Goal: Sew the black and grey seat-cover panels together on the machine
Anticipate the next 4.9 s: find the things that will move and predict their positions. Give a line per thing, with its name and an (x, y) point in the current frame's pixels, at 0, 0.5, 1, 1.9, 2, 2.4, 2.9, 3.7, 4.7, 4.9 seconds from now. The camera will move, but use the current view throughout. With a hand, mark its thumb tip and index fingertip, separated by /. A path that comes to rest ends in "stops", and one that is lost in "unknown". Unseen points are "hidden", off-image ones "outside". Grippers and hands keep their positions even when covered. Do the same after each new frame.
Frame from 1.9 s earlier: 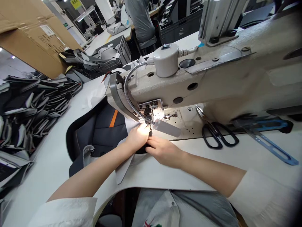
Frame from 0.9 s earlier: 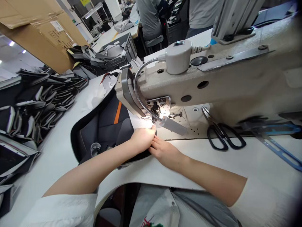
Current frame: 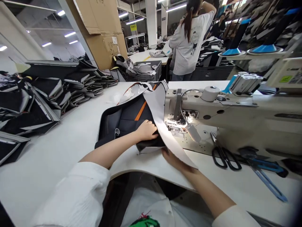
black and grey seat cover with orange stripe: (134, 120) (130, 128) (134, 131) (136, 127) (136, 127) (136, 127) (138, 123) (141, 118) (139, 111) (138, 112)
left hand: (158, 136)/(154, 131) (133, 184)/(137, 188) (161, 152)/(167, 147) (152, 146)/(159, 147) (154, 152)/(164, 148) (157, 154)/(167, 151) (160, 143)/(169, 143) (166, 141)/(166, 143) (167, 129)/(169, 130) (167, 127)/(169, 127)

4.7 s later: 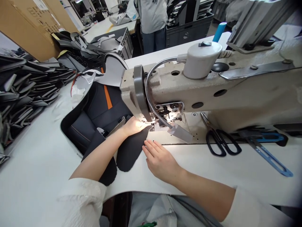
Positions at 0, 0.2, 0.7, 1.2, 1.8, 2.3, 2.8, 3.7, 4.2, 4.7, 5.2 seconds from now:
black and grey seat cover with orange stripe: (103, 113) (102, 115) (100, 117) (92, 133) (78, 158) (84, 151) (98, 171) (99, 160) (107, 161) (109, 156) (112, 153)
left hand: (149, 124)/(152, 123) (148, 121)/(151, 120) (141, 119)/(142, 118) unknown
right hand: (148, 158)/(143, 147) (148, 157)/(143, 147) (147, 162)/(140, 158) (150, 157)/(140, 158) (148, 166)/(143, 167) (152, 154)/(145, 155) (144, 144)/(137, 137) (142, 158)/(142, 158) (151, 138)/(149, 139) (154, 140)/(150, 141) (158, 142)/(154, 141)

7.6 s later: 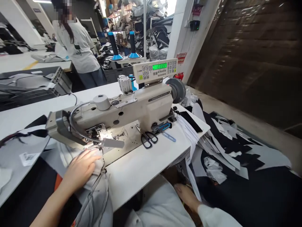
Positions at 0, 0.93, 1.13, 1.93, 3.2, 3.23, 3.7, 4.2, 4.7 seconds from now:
black and grey seat cover with orange stripe: (52, 180) (46, 216) (46, 207) (44, 213) (49, 215) (50, 215) (45, 205) (46, 206) (44, 209)
white fabric strip with blue lines: hidden (144, 195) (131, 177) (122, 172) (117, 180) stops
left hand: (92, 163)/(100, 158) (112, 159)/(114, 161) (114, 161)/(116, 158) (101, 162)/(96, 166) (97, 163)/(87, 168) (97, 164)/(87, 168) (96, 157)/(98, 155) (95, 160)/(99, 152) (95, 159)/(96, 161)
right hand: (168, 186)/(169, 190) outside (145, 222)/(138, 216) (106, 153)/(103, 152) (103, 168)/(100, 151) (102, 168)/(99, 151) (104, 172)/(99, 151) (107, 154)/(101, 151) (106, 153)/(98, 150)

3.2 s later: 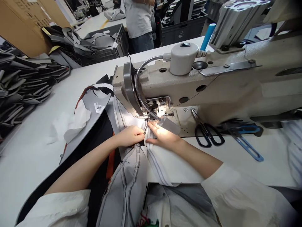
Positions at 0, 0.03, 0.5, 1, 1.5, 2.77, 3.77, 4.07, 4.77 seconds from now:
black and grey seat cover with orange stripe: (109, 158) (109, 158) (107, 149) (107, 148) (106, 149) (106, 132) (103, 145) (103, 137) (97, 141)
white fabric strip with blue lines: (157, 161) (157, 161) (157, 163) (157, 162) (159, 163) hidden (166, 161) (163, 157) (165, 170)
left hand: (143, 136)/(135, 137) (143, 137)/(136, 137) (144, 130)/(144, 128) (142, 132)/(146, 126) (142, 132)/(142, 133) (139, 124)/(140, 129) (145, 132)/(142, 138) (143, 125)/(142, 129) (128, 157)/(134, 134)
right hand: (146, 141)/(146, 124) (146, 141)/(146, 124) (147, 146)/(147, 124) (153, 131)/(148, 125) (152, 129)/(145, 123) unknown

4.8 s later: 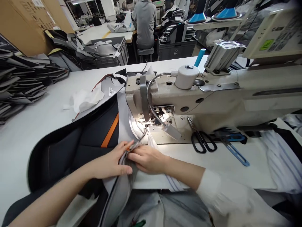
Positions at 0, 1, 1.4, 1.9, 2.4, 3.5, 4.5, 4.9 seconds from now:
black and grey seat cover with orange stripe: (99, 145) (100, 145) (98, 145) (98, 143) (99, 141) (99, 134) stops
white fabric strip with blue lines: (165, 175) (154, 158) (160, 170) (163, 163) (161, 166) (160, 164) (164, 165) (174, 163)
left hand: (130, 162)/(135, 139) (133, 159)/(142, 154) (148, 161)/(149, 161) (148, 163)/(144, 135) (145, 147)/(143, 137) (151, 156)/(147, 140) (149, 141)/(146, 131) (130, 158)/(140, 146)
right hand: (135, 161)/(129, 158) (127, 166)/(127, 163) (158, 149)/(152, 148) (152, 132)/(156, 140) (149, 135)/(145, 132) (154, 132)/(151, 130) (151, 133)/(151, 134) (156, 139)/(163, 146)

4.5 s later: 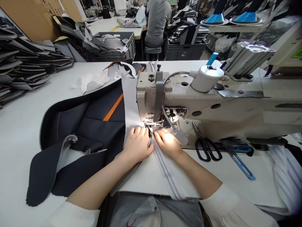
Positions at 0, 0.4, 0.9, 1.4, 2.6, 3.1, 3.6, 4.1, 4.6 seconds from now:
black and grey seat cover with orange stripe: (100, 128) (99, 130) (98, 134) (98, 134) (99, 127) (100, 125) (98, 135) (91, 137) (93, 136)
white fabric strip with blue lines: (165, 169) (176, 169) (169, 175) (164, 175) (163, 176) (163, 172) (168, 175) (169, 181) (178, 177)
left hand: (152, 143)/(149, 132) (131, 158)/(142, 146) (147, 156)/(150, 142) (146, 144)/(145, 128) (144, 146)/(148, 136) (121, 159)/(135, 144) (149, 168)/(151, 151) (141, 161)/(148, 157) (144, 171)/(148, 149)
right hand: (155, 134)/(154, 136) (160, 141)/(166, 149) (159, 140)/(156, 142) (152, 142)/(147, 136) (153, 138)/(148, 134) (156, 136)/(154, 134) (160, 136)/(156, 133) (151, 147)/(148, 147) (156, 148)/(161, 151)

